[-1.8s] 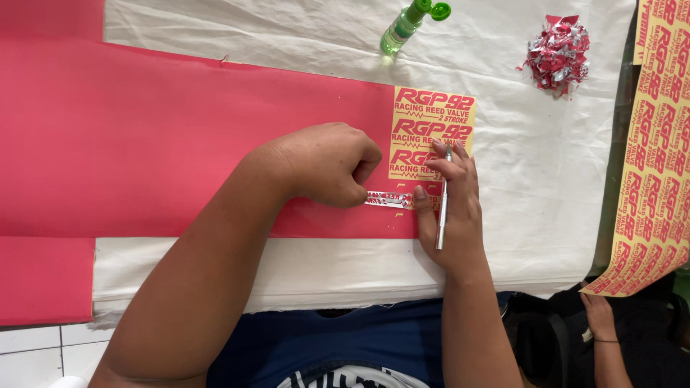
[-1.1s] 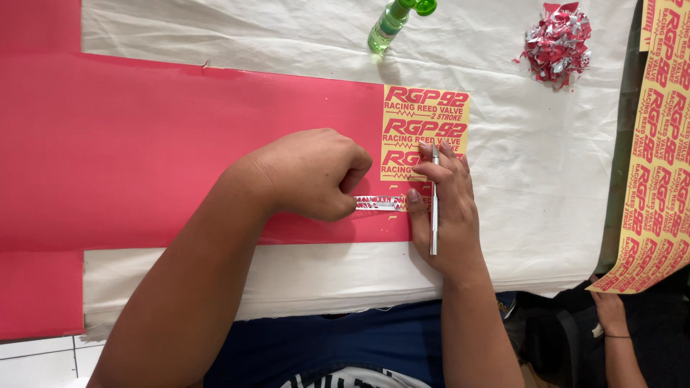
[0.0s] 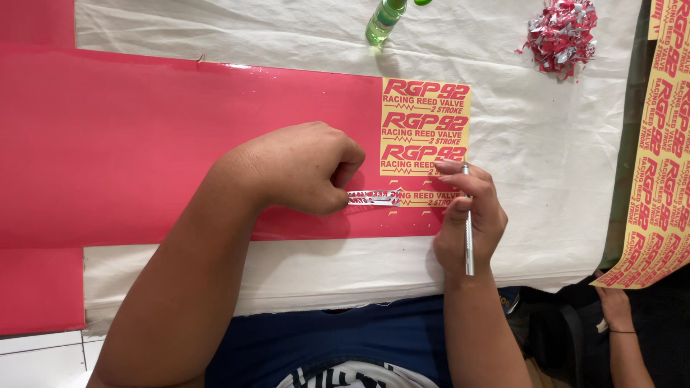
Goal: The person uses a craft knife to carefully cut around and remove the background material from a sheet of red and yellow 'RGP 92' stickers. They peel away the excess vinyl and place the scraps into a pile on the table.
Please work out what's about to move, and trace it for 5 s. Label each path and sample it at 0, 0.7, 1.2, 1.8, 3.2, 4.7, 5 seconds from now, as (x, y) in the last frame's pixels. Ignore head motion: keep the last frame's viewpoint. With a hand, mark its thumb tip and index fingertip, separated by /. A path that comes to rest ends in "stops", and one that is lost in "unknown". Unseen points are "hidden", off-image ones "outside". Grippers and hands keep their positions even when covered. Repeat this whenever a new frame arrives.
silver craft knife: (468, 217) (466, 195) (456, 200) (443, 202) (433, 200) (428, 197) (425, 197)
right hand: (463, 206)/(441, 182) (472, 176)/(422, 178) (457, 179)/(419, 183) (415, 181)/(416, 175) (408, 186)/(412, 179) (402, 186)/(408, 175) (397, 187)/(405, 176)

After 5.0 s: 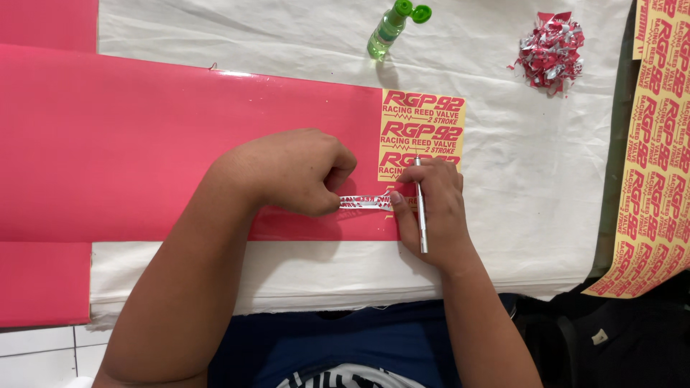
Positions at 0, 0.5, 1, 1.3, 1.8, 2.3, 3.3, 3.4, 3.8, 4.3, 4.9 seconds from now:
silver craft knife: (420, 202) (426, 201) (427, 204) (423, 203) (453, 203) (423, 202) (417, 203) stops
left hand: (328, 198)/(324, 195) (325, 197)/(321, 195) (321, 199)/(319, 198) (322, 198)/(319, 196) (321, 195)/(320, 195) (317, 196)/(316, 195) (314, 195)/(313, 194) (312, 196)/(312, 194) (310, 196)/(311, 195) (307, 197)/(308, 196) (302, 194)/(303, 195)
right hand: (394, 192)/(402, 182) (401, 191)/(406, 181) (397, 197)/(406, 185) (393, 199)/(403, 184) (426, 192)/(430, 182) (402, 188)/(408, 178) (395, 196)/(402, 183) (396, 195)/(402, 182) (395, 194)/(403, 181) stops

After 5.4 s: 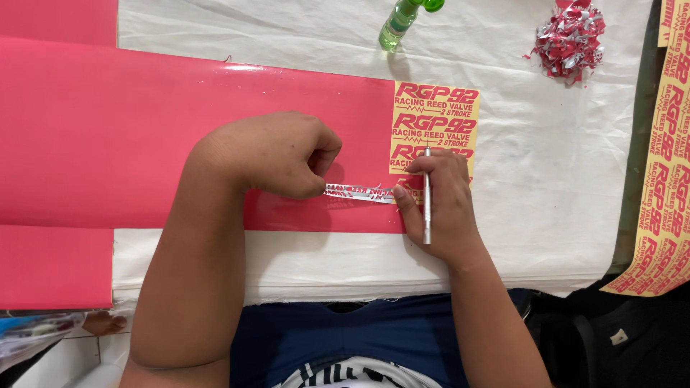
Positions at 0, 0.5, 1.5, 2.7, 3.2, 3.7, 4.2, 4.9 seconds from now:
silver craft knife: (427, 192) (427, 191) (434, 191) (435, 191) (433, 188) (450, 188) (459, 190) (474, 188)
red and silver vinyl scrap strip: (359, 193) (355, 191) (370, 175) (400, 152) (435, 186) (414, 154) (430, 169) (422, 165)
left hand: (310, 181)/(310, 181) (307, 181)/(307, 181) (339, 149)/(345, 151) (390, 119)/(375, 117) (431, 184)/(421, 177) (387, 135)/(417, 98) (412, 170)/(440, 147) (412, 164)/(439, 156)
right hand: (401, 185)/(412, 172) (397, 187)/(412, 172) (403, 185)/(418, 172) (396, 191)/(421, 170) (412, 179)/(413, 176) (423, 173)/(428, 169) (430, 172)/(436, 165) (434, 176)/(448, 164)

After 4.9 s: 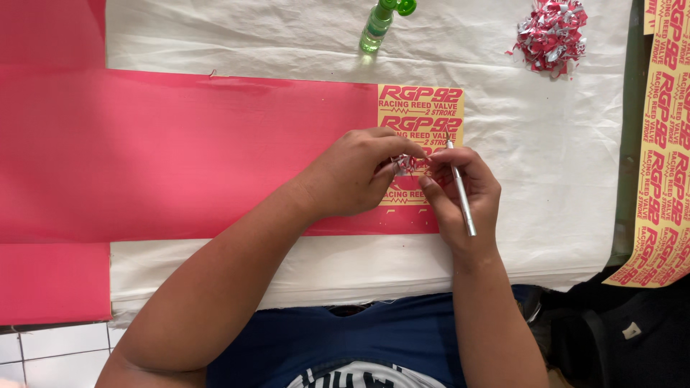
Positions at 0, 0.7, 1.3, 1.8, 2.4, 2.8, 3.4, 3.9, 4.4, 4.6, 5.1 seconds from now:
silver craft knife: (459, 184) (453, 225) (448, 224) (445, 224) (442, 225) (442, 225) (446, 222) (469, 221) (477, 225) (461, 226) (464, 230)
right hand: (420, 174)/(433, 161) (424, 201)/(427, 195) (418, 201)/(424, 209) (417, 198)/(426, 210) (415, 197)/(425, 211) (416, 198)/(427, 210) (425, 190)/(428, 200) (450, 189)/(449, 192) (450, 198)/(452, 199) (431, 202)/(436, 206) (427, 201)/(445, 212)

